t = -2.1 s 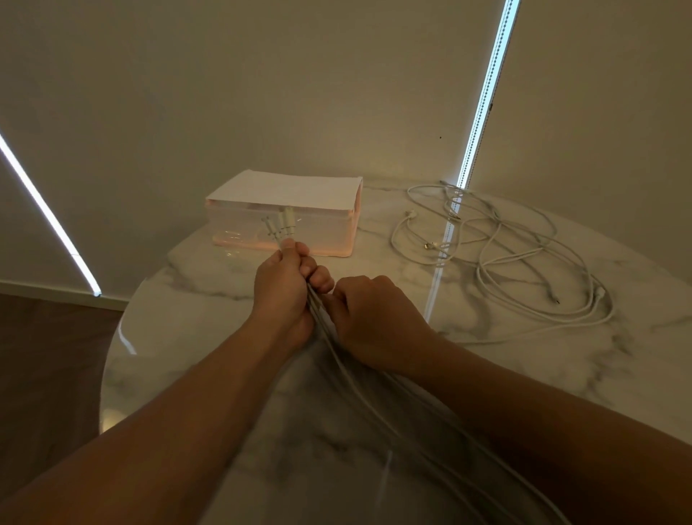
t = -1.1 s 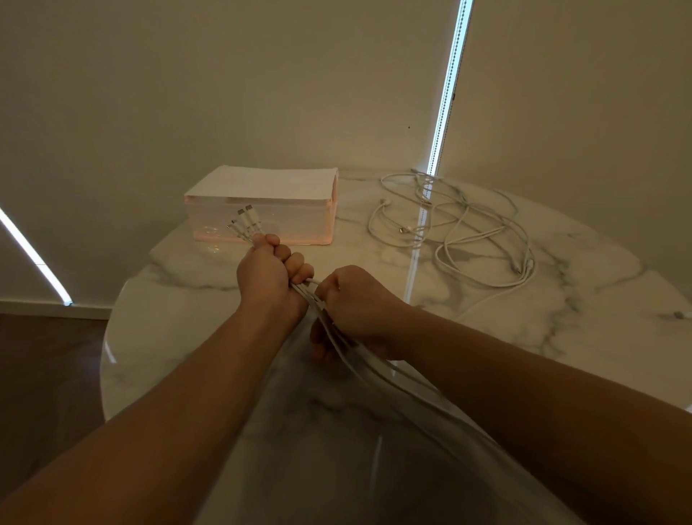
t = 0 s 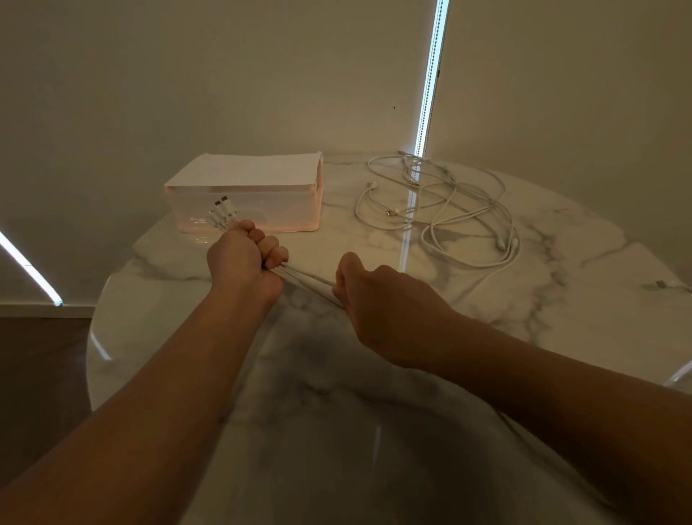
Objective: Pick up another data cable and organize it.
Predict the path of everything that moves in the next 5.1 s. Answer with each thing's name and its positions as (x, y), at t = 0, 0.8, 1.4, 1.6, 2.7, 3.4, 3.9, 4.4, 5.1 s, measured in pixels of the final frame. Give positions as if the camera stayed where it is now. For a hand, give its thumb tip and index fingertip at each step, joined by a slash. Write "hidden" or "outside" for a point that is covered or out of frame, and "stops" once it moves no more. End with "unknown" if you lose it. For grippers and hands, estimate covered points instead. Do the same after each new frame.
bundle of white data cables: (314, 285) (335, 305) (354, 303) (357, 312) (347, 356) (407, 363) (411, 369) (400, 387) (401, 387)
left hand: (255, 242)/(251, 229) (226, 249)/(222, 232) (211, 245)/(205, 233) (213, 242)/(208, 232) (227, 235)/(219, 255) (403, 357)/(393, 372) (402, 367)/(387, 372) (363, 359)/(342, 365) (338, 353)/(321, 365)
right hand: (332, 287)/(348, 287) (378, 310)/(404, 339) (404, 304)/(431, 333) (414, 323)/(437, 343) (406, 378)/(413, 371) (428, 392)/(443, 380) (436, 395)/(446, 367) (447, 389)/(464, 389) (464, 401)/(474, 393)

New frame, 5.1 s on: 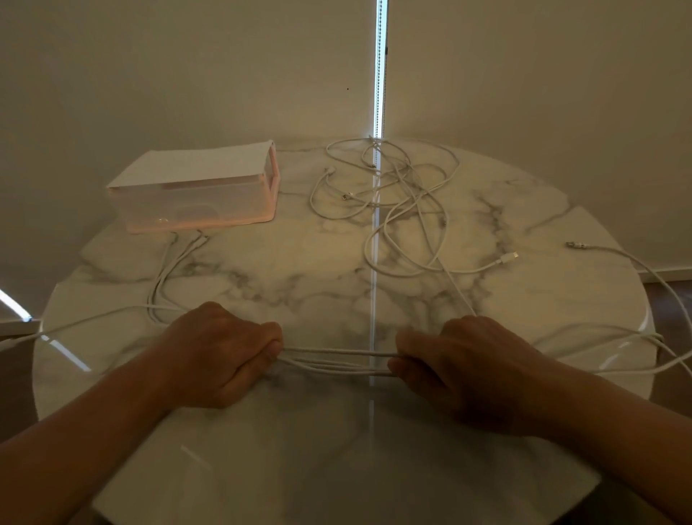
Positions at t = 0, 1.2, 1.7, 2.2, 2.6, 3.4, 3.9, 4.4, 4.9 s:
bundle of white data cables: (339, 363) (313, 369) (319, 369) (319, 370) (319, 371) (319, 371) (288, 353) (288, 351) (308, 364)
left hand: (278, 337)/(266, 350) (270, 334)/(257, 354) (271, 335)/(263, 353) (271, 335)/(262, 354) (273, 334)/(258, 356) (272, 336)/(262, 355) (276, 337)/(261, 355) (276, 336)/(262, 352) (253, 331)/(239, 350)
right hand: (394, 369)/(409, 361) (424, 220)/(445, 214) (442, 244)/(462, 249) (484, 150)/(467, 151) (486, 123)/(466, 134) (489, 151)/(477, 154) (288, 335)/(333, 347) (296, 359)/(308, 348) (344, 376)/(384, 378)

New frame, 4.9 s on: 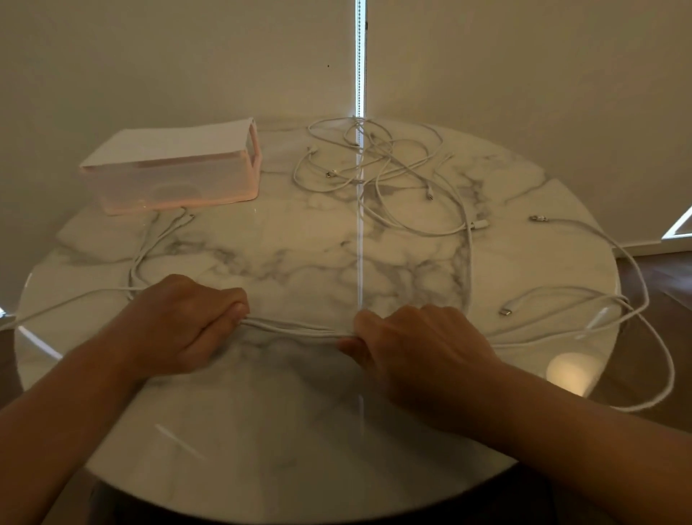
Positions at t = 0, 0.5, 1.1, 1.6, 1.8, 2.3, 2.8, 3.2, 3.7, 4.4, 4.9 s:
bundle of white data cables: (299, 329) (295, 327) (363, 323) (413, 351) (385, 343) (365, 326) (361, 319) (360, 312) (359, 300) stops
left hand: (243, 300)/(229, 321) (170, 275)/(162, 303) (331, 309)/(346, 279) (405, 352)/(385, 359) (323, 322)/(305, 334) (260, 308)/(244, 331) (249, 300)/(229, 322) (244, 294)/(228, 318) (225, 279)/(204, 308) (238, 289)/(215, 314) (236, 289)/(211, 314)
right hand: (334, 336)/(373, 339) (396, 351)/(441, 363) (404, 336)/(434, 343) (412, 354)/(430, 353) (458, 364)/(446, 340) (468, 325)/(495, 340) (476, 337)/(500, 340) (466, 318)/(534, 334) (480, 315)/(537, 332) (489, 314)/(542, 333) (487, 317)/(542, 333)

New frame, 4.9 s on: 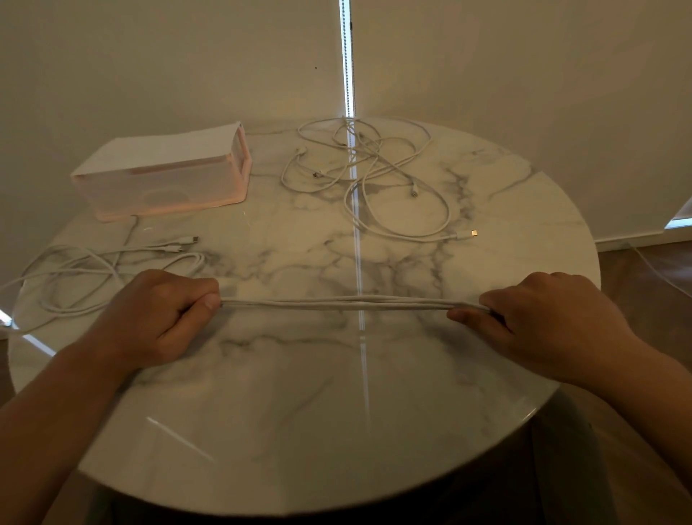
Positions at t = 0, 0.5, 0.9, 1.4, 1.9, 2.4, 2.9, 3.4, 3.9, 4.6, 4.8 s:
bundle of white data cables: (337, 303) (344, 297) (250, 306) (276, 313) (346, 291) (363, 287) (281, 303) (291, 308) (312, 304) (260, 281) (260, 296)
left hand: (214, 292)/(193, 316) (226, 291)/(203, 315) (237, 294)/(217, 317) (267, 307)/(253, 323) (270, 299)/(253, 309) (258, 292)/(246, 305) (274, 298)/(258, 310) (272, 309)/(270, 307) (220, 279)/(207, 291) (257, 278)/(240, 294) (253, 287)/(237, 301)
right hand: (458, 312)/(518, 327) (457, 314)/(495, 305) (244, 331)/(267, 300) (273, 315)/(303, 322) (424, 286)/(452, 307) (468, 284)/(496, 309) (274, 315)/(275, 303) (297, 311)/(319, 316) (399, 322)/(410, 334) (244, 291)/(258, 294) (253, 303)/(267, 315)

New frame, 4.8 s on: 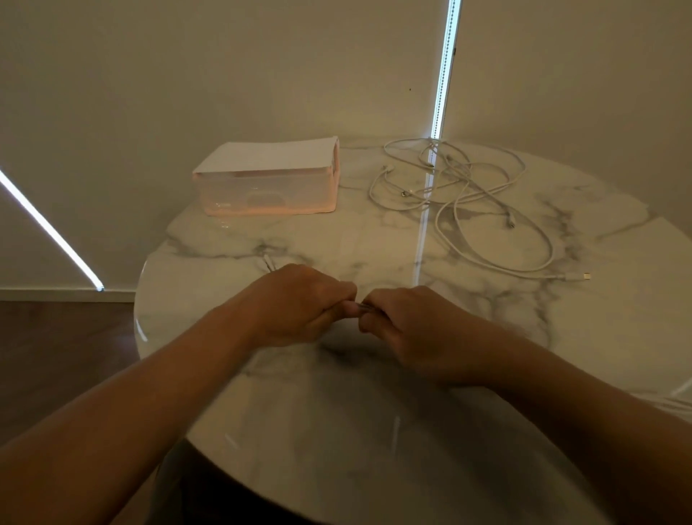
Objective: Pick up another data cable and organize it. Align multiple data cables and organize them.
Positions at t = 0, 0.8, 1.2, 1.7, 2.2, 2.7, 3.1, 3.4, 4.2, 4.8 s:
bundle of white data cables: (362, 308) (361, 294) (367, 287) (367, 289) (382, 350) (374, 344) (382, 340) (383, 337) (371, 301) (374, 295)
left hand: (362, 300)/(336, 309) (299, 229)/(328, 234) (313, 182)/(341, 201) (324, 184)/(358, 198) (333, 194)/(355, 214) (336, 196)/(367, 221) (343, 200)/(358, 225) (346, 197)/(360, 226) (287, 214)/(298, 217) (273, 208)/(281, 208)
right hand: (355, 315)/(364, 329) (379, 318)/(383, 336) (380, 315)/(380, 338) (370, 306)/(376, 337) (356, 172)/(358, 188) (339, 196)/(343, 184) (344, 170)/(349, 166) (334, 163)/(356, 210) (386, 317)/(408, 333) (443, 343)/(468, 357)

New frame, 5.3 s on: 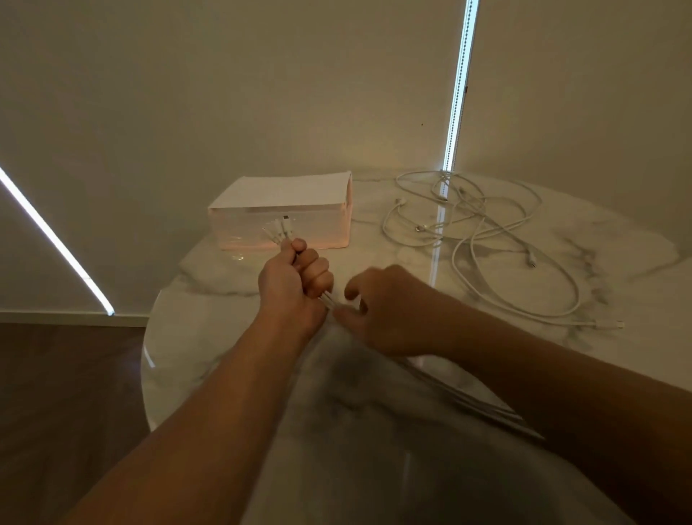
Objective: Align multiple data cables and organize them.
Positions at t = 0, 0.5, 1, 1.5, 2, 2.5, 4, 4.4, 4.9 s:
bundle of white data cables: (416, 370) (372, 381) (401, 382) (404, 383) (390, 373) (389, 370) (379, 360) stops
white USB data cable: (492, 283) (492, 283) (493, 272) (518, 284) (464, 283) stops
white data cable: (402, 235) (402, 235) (402, 235) (402, 235) (392, 236) (404, 270) (338, 275) (381, 306) (380, 307)
left hand: (293, 242)/(301, 249) (341, 233)/(347, 261) (318, 243)/(324, 259) (321, 240)/(324, 258) (319, 241)/(325, 259) (316, 241)/(324, 256) (321, 235)/(351, 249) (321, 235)/(339, 255) (326, 234)/(352, 255)
right hand: (325, 303)/(350, 316) (329, 213)/(344, 241) (477, 289)/(499, 288) (486, 260)/(520, 273) (387, 246)/(397, 238) (382, 266)/(429, 255) (337, 257)/(343, 284) (332, 200)/(360, 231) (334, 207)/(339, 232)

